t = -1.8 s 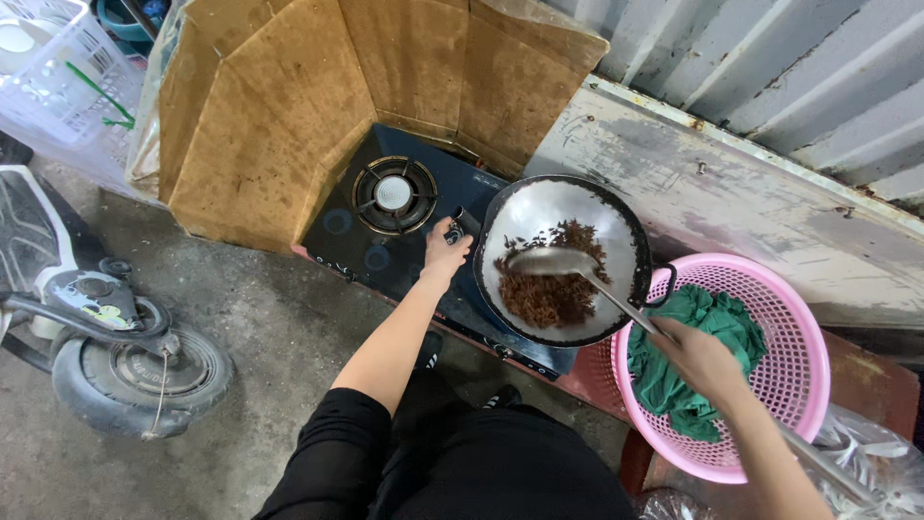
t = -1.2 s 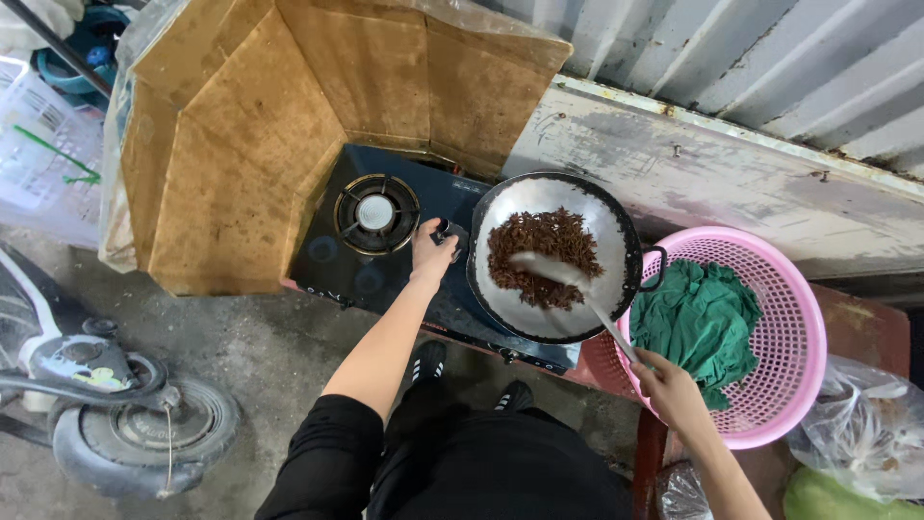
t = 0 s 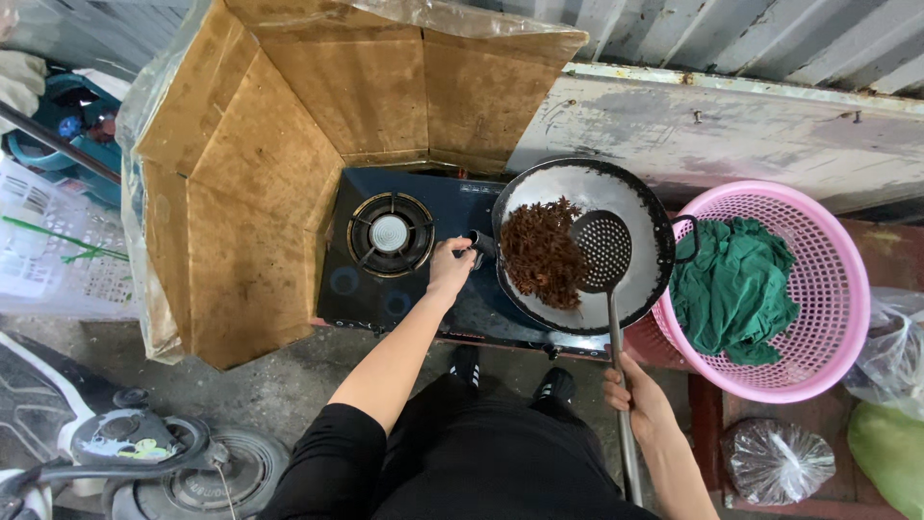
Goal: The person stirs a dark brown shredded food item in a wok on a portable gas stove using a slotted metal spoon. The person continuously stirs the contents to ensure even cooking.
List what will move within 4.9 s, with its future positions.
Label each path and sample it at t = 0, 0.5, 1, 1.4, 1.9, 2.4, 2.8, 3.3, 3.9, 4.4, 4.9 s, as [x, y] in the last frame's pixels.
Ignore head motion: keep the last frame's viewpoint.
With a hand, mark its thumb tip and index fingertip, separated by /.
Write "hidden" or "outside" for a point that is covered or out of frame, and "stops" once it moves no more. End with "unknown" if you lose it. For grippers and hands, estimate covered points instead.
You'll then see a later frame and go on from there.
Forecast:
long-handled slotted metal spoon: [614, 318] [576, 310] [608, 290] [615, 292] [680, 270] [649, 265] [627, 256] [656, 336] [681, 290] [601, 307] [583, 302]
pile of dark brown shredded food: [541, 253] [540, 245] [564, 239] [573, 243] [579, 249] [574, 255] [572, 261] [584, 266] [574, 244] [544, 248] [553, 237]
left hand: [472, 250]/[473, 243] [471, 247]/[468, 242] [475, 247]/[469, 243] [477, 249]/[465, 240] [476, 261]/[460, 253] [489, 261]/[474, 252] [491, 262]/[472, 252] [491, 257]/[472, 243] [484, 257]/[472, 246] [471, 252]/[461, 238] [471, 250]/[460, 235]
right hand: [619, 355]/[618, 359] [587, 361]/[582, 351] [610, 334]/[604, 328] [628, 340]/[622, 327] [683, 305]/[686, 299] [663, 292]/[657, 287] [647, 282]/[646, 271] [710, 390]/[703, 370] [682, 336]/[686, 329] [611, 347]/[607, 342] [587, 337]/[590, 332]

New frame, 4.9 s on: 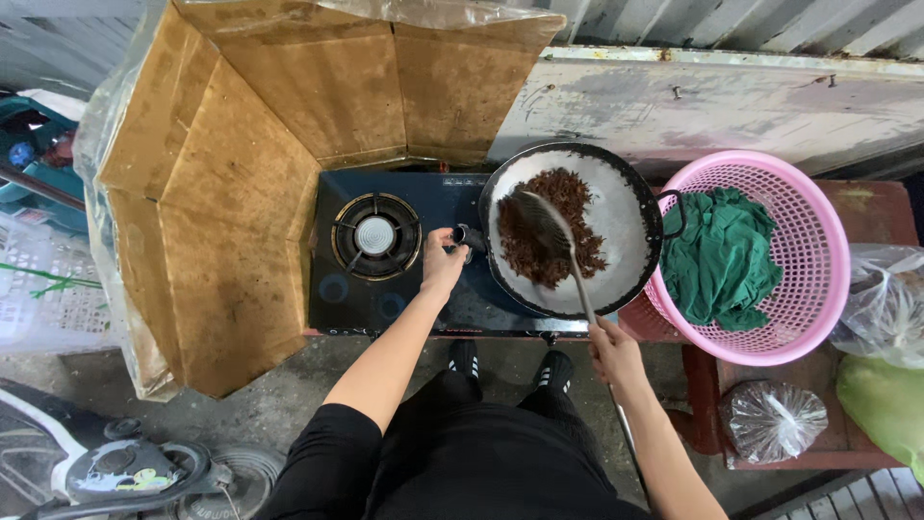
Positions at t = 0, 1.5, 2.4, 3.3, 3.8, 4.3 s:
long-handled slotted metal spoon: [582, 289] [652, 274] [613, 264] [665, 275] [642, 272] [625, 285]
pile of dark brown shredded food: [546, 227] [600, 270] [566, 268] [567, 239] [548, 243] [545, 251]
left hand: [464, 247]/[450, 233] [529, 329]/[507, 323] [489, 256]/[465, 243] [473, 253]/[463, 243] [473, 256]/[464, 245] [472, 255]/[457, 239]
right hand: [590, 324]/[591, 318] [687, 308]/[679, 292] [634, 305]/[637, 298] [660, 314]/[670, 306] [645, 306]/[642, 302] [652, 330]/[641, 326]

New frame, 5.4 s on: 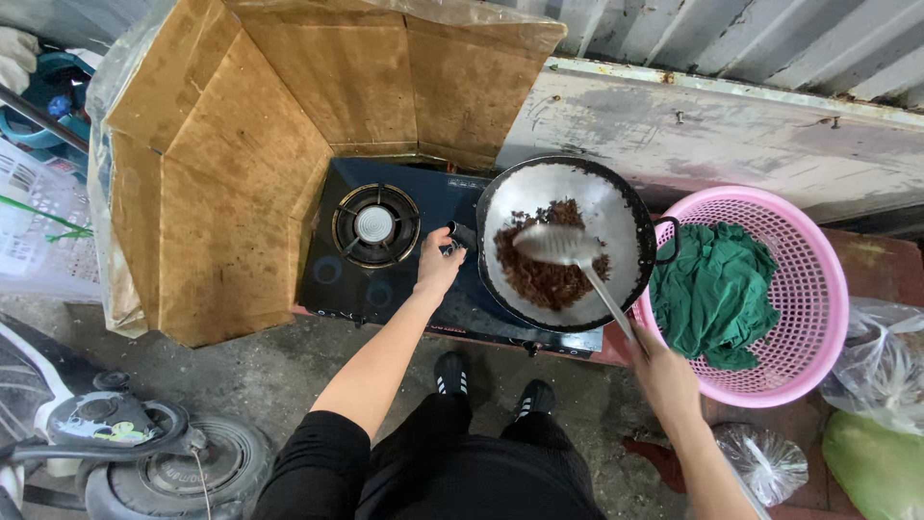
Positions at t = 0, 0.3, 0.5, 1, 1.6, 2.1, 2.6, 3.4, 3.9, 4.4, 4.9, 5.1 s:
long-handled slotted metal spoon: [603, 292] [605, 327] [589, 297] [569, 294] [584, 287] [585, 284] [593, 289] [626, 285] [665, 281] [647, 273] [606, 298] [623, 352]
pile of dark brown shredded food: [549, 260] [552, 250] [552, 242] [543, 244] [551, 239] [547, 239] [554, 241] [572, 254] [566, 258] [552, 258] [548, 269] [545, 258]
left hand: [461, 249]/[447, 233] [461, 249]/[449, 233] [460, 249]/[446, 232] [458, 250]/[443, 233] [458, 248]/[443, 232] [460, 248]/[446, 231] [463, 251]/[445, 234] [497, 282]/[469, 266] [477, 290]/[446, 277] [468, 259]/[445, 246] [456, 247]/[447, 233] [455, 244]/[452, 231]
right hand: [624, 345]/[625, 330] [627, 385]/[633, 370] [603, 344]/[608, 332] [578, 341]/[580, 334] [589, 332]/[591, 328] [588, 330]/[590, 325] [597, 332]/[600, 327] [630, 339]/[635, 326] [673, 324]/[673, 316] [652, 316]/[653, 307] [642, 349]/[639, 329] [668, 416]/[667, 399]

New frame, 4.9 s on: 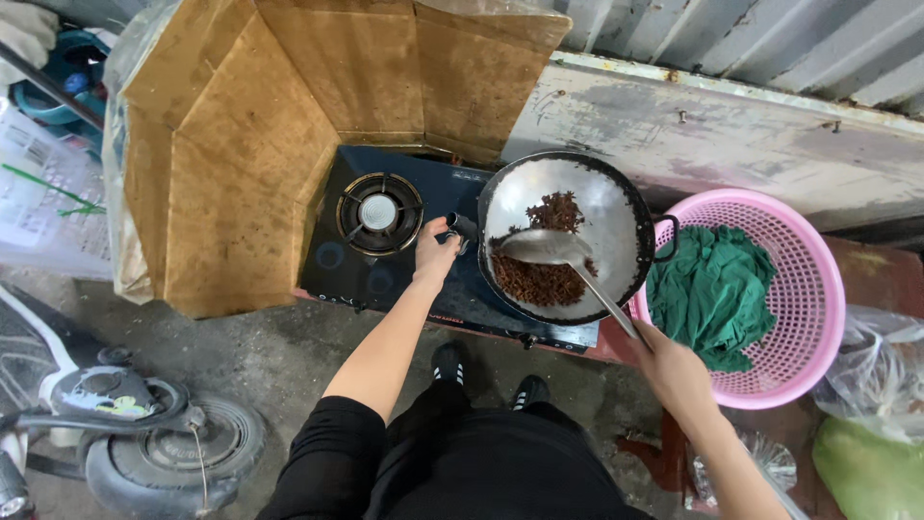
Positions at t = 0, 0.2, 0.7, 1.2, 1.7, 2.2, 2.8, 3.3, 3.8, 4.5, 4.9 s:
long-handled slotted metal spoon: [598, 290] [611, 344] [617, 298] [598, 292] [589, 263] [553, 311] [623, 243] [661, 290] [657, 275] [622, 268] [606, 311]
pile of dark brown shredded food: [543, 260] [540, 249] [542, 227] [524, 227] [524, 229] [527, 227] [550, 231] [573, 245] [563, 255] [553, 256] [550, 243]
left hand: [455, 236]/[446, 221] [454, 232]/[451, 220] [454, 233]/[451, 222] [451, 237]/[447, 222] [457, 239]/[449, 222] [457, 237]/[450, 220] [461, 260]/[446, 244] [489, 258]/[473, 244] [489, 270]/[467, 260] [472, 247]/[451, 232] [468, 229]/[463, 216]
right hand: [630, 341]/[628, 322] [651, 406]/[652, 391] [615, 354]/[620, 340] [600, 322]/[594, 324] [590, 300]/[591, 296] [564, 358]/[561, 350] [632, 278]/[640, 269] [704, 338]/[696, 326] [673, 301]/[681, 312] [651, 308]/[647, 302] [640, 360]/[643, 346]

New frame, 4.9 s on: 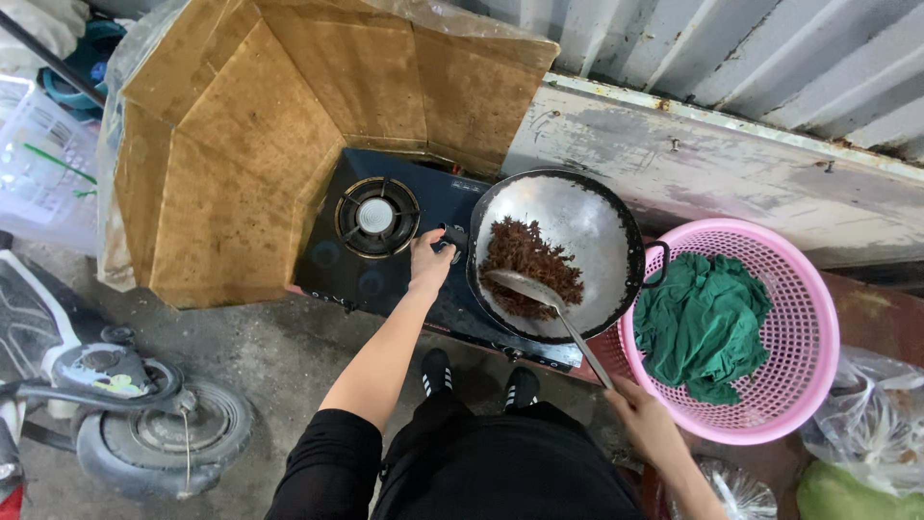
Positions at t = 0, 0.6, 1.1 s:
long-handled slotted metal spoon: [577, 338] [586, 311] [571, 305]
pile of dark brown shredded food: [528, 266] [534, 246] [527, 253]
right hand: [605, 391]/[613, 376] [594, 362]/[602, 350] [569, 350]/[578, 342]

